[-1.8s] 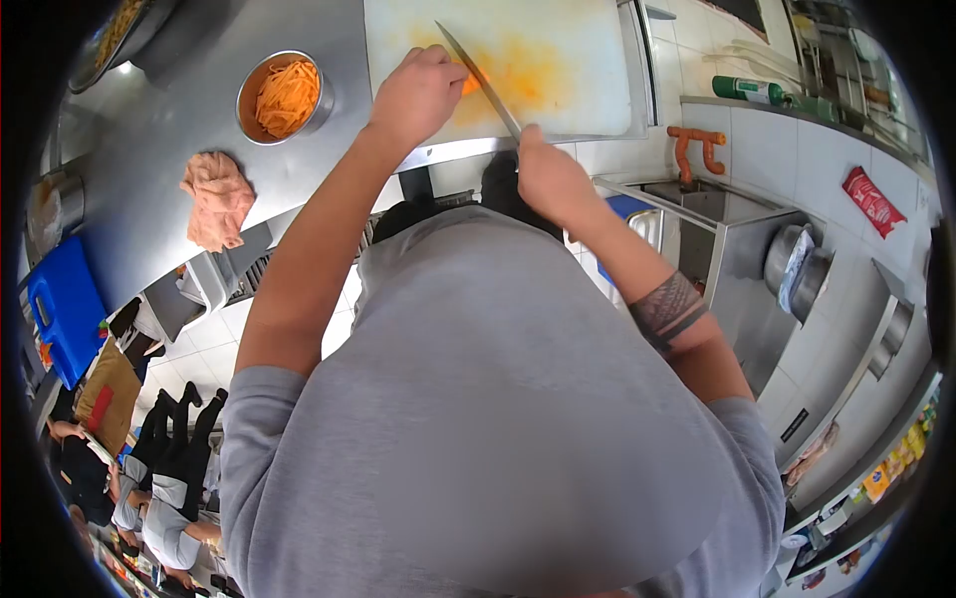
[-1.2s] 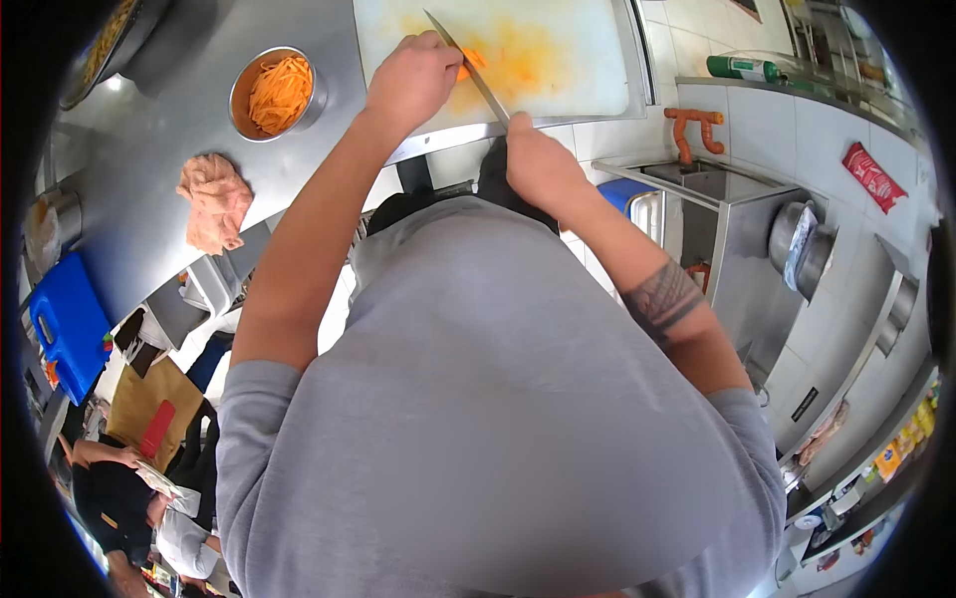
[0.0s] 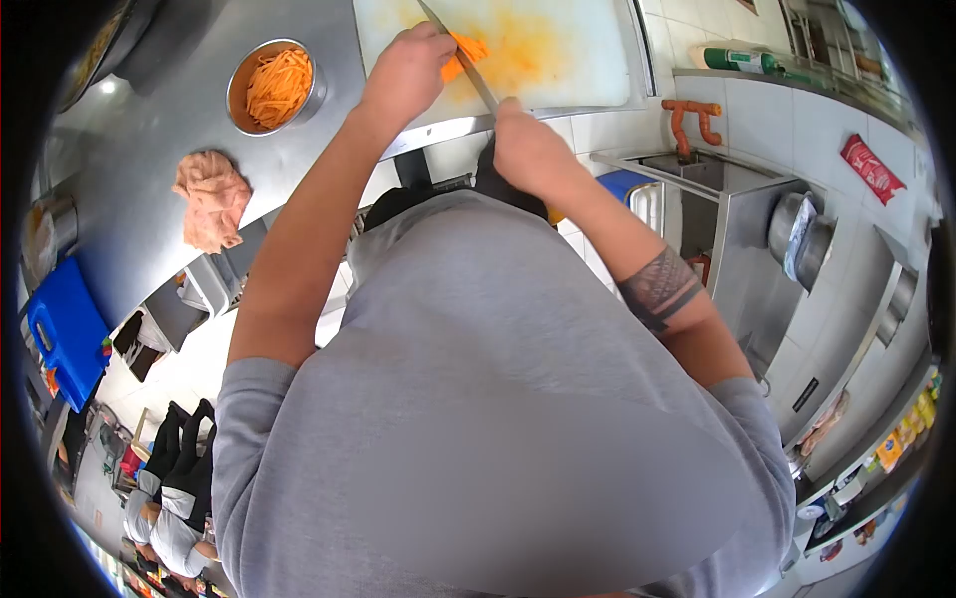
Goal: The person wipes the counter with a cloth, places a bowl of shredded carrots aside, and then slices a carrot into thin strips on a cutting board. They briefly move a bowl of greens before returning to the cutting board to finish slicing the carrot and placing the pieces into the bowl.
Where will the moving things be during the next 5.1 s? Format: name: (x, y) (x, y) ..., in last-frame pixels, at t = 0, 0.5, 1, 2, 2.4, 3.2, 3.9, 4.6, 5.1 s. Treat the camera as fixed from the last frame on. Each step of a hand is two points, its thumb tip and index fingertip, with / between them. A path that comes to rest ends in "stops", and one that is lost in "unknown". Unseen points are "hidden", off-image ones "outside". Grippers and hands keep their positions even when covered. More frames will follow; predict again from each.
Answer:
chef's knife with yellow handle: (469, 69) (466, 63) (463, 68) (462, 75) (459, 71) (454, 77) (447, 67) (445, 82) (446, 91)
left hand: (441, 50)/(448, 45) (431, 59)/(437, 57) (432, 58)/(437, 56) (438, 58)/(440, 54) (432, 59)/(439, 54) (420, 62)/(428, 55) (412, 72)/(420, 70) (420, 65)/(421, 61) (417, 74)/(421, 68)
right hand: (510, 137)/(514, 126) (509, 131)/(513, 116) (501, 132)/(508, 120) (503, 138)/(505, 127) (500, 133)/(504, 119) (495, 136)/(496, 123) (494, 134)/(495, 122) (492, 142)/(493, 131) (489, 154)/(493, 142)

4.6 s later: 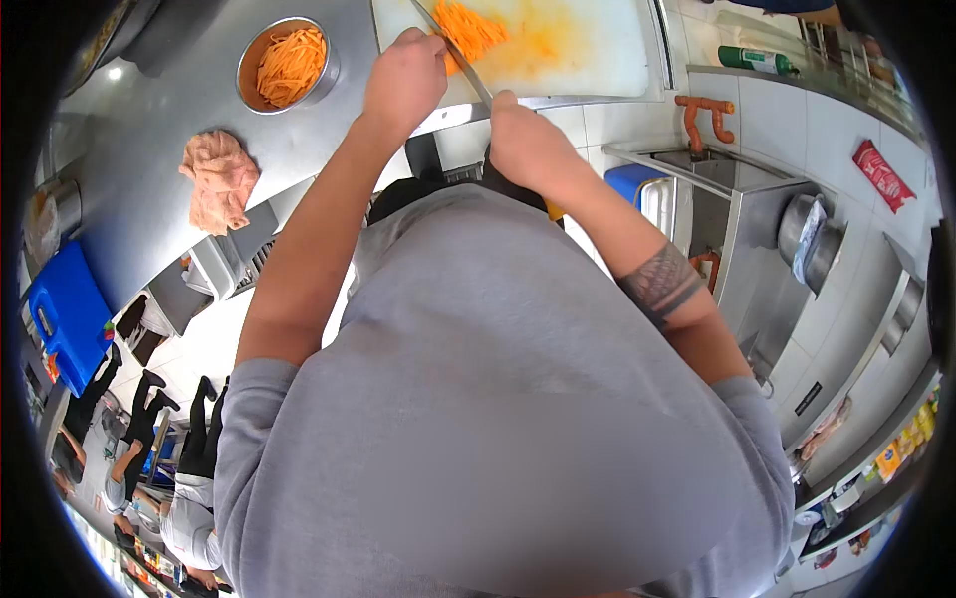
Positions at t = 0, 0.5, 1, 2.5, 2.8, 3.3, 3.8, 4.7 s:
chef's knife with yellow handle: (463, 64) (464, 73) (461, 75) (543, 79) (592, 88) (495, 72) (329, 79) (342, 58)
bunch of carrot slices and strips: (469, 33) (468, 35) (467, 34) (480, 24) (478, 36) (474, 20) (289, 27) (281, 54)
left hand: (437, 46)/(439, 43) (434, 55)/(439, 50) (436, 56)/(439, 52) (500, 37)/outside (497, 25)/outside (499, 13)/outside (286, 20)/(277, 8) (281, 68)/(237, 47)
right hand: (510, 127)/(511, 115) (507, 139)/(511, 126) (499, 134)/(507, 124) (596, 133)/(608, 107) (627, 150)/(634, 147) (485, 97)/(488, 117) (349, 113)/(373, 128) (380, 88)/(405, 106)

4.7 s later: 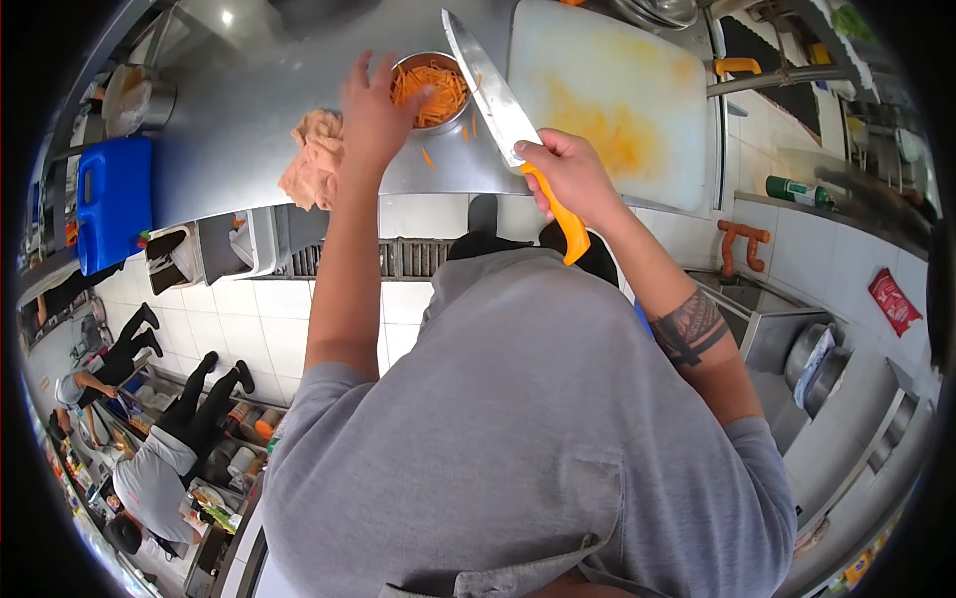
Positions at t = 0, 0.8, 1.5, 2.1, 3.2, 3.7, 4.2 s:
chef's knife with yellow handle: (497, 108) (593, 106) (613, 139) (605, 141) (609, 143) (642, 160) (673, 167)
left hand: (433, 91)/(404, 53) (443, 167)/(432, 141) (471, 149)/(483, 145) (454, 195)/(474, 178) (439, 141)/(455, 132) (597, 27)/(596, 10) outside
right hand: (519, 143)/(530, 165) (595, 138)/(598, 155) (618, 180)/(620, 199) (613, 184)/(618, 205) (616, 185)/(620, 208) (643, 202)/(640, 221) (681, 210)/(677, 226)

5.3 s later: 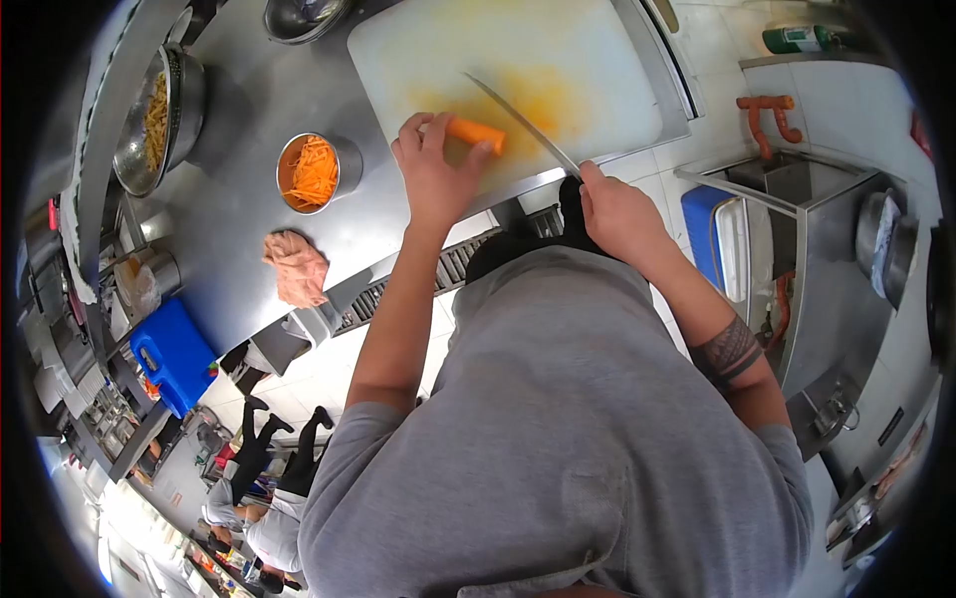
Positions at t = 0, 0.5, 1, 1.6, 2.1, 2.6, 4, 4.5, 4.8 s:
chef's knife with yellow handle: (536, 133) (546, 124) (536, 112) (637, 103) (636, 90) (594, 112) (556, 167) (536, 144) (533, 155)
peeled carrot piece: (472, 133) (482, 123) (465, 123) (460, 125) (460, 125) (460, 125) (488, 129) stops
left hand: (483, 141)/(459, 114) (496, 130)/(460, 99) (458, 143)/(446, 119) (553, 59)/(556, 41) (290, 263)/(278, 258) (318, 271)/(300, 261) (485, 139)/(494, 123) stops
right hand: (587, 189)/(588, 176) (592, 183)/(599, 175) (589, 181)/(597, 175) (652, 161)/(661, 158) (650, 154)/(661, 142) (627, 169)/(637, 158) (629, 226)/(623, 216) (601, 210)/(595, 197) (595, 216)/(590, 207)

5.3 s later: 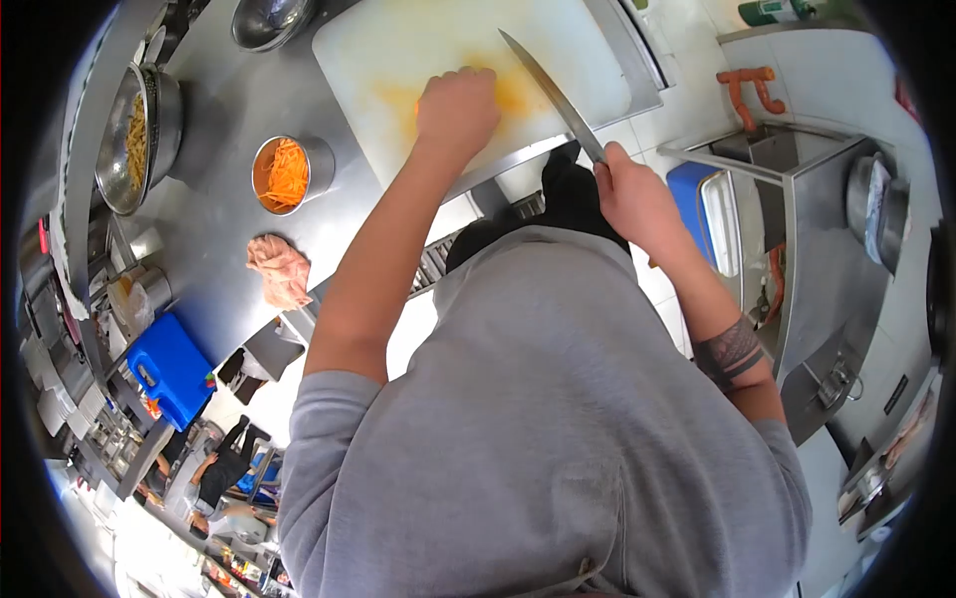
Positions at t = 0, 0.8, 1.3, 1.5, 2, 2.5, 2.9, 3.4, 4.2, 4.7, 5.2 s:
chef's knife with yellow handle: (565, 108) (573, 105) (502, 125) (510, 142) (487, 125) (485, 130) (479, 129) (480, 131) (469, 128) stops
peeled carrot piece: (460, 117) (467, 119) (450, 114) (454, 110) (463, 103) (460, 106) (453, 108) (450, 109) (443, 113) stops
left hand: (485, 95)/(477, 88) (577, 1)/outside (456, 120)/(455, 110) (456, 120)/(457, 109) (452, 117)/(457, 108) (449, 116)/(452, 108) (444, 118)/(449, 108) (440, 118)/(445, 108) (435, 118)/(439, 106) stops
right hand: (598, 165)/(612, 165) (600, 163)/(610, 163) (574, 183)/(576, 173) (579, 208)/(577, 195) (559, 184)/(556, 176) (556, 188)/(555, 179) (543, 188)/(549, 182) (547, 197)/(549, 186) (521, 181)/(530, 174) (542, 199)/(540, 180) (535, 192)/(539, 178)

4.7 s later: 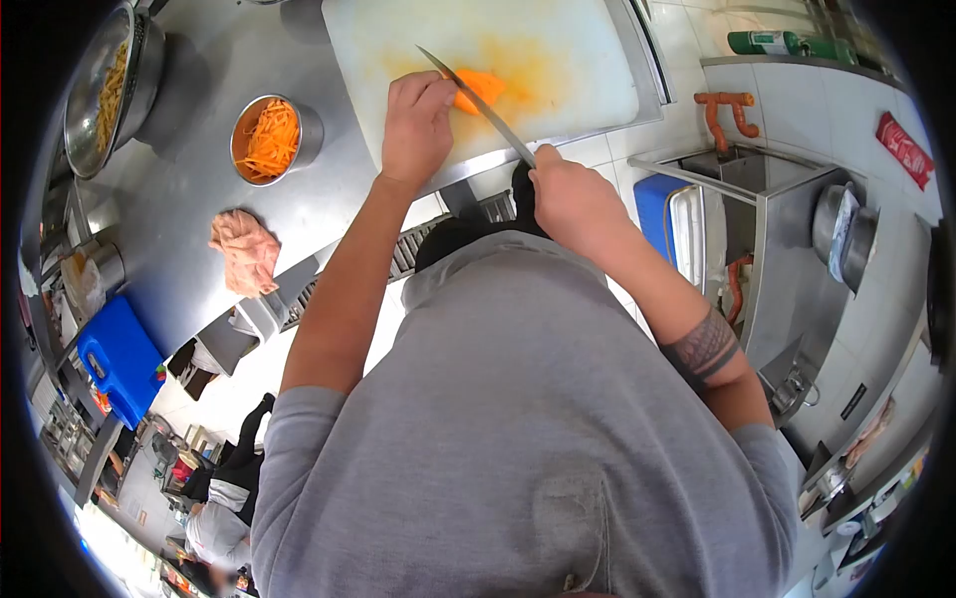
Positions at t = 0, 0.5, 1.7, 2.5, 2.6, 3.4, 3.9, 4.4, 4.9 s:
chef's knife with yellow handle: (490, 115) (486, 112) (483, 114) (468, 106) (474, 108) (466, 105) stops
left hand: (447, 95)/(454, 85) (443, 95)/(452, 84) (439, 92)/(445, 84) (433, 91)/(438, 83) (432, 91)/(437, 82) (426, 94)/(435, 82) stops
right hand: (553, 195)/(553, 175) (547, 186)/(551, 174) (545, 177)/(543, 165) (534, 164)/(531, 153) (541, 165)/(539, 154) (525, 156)/(529, 147) (516, 151)/(532, 148) (516, 150)/(531, 146) (523, 154)/(525, 147)

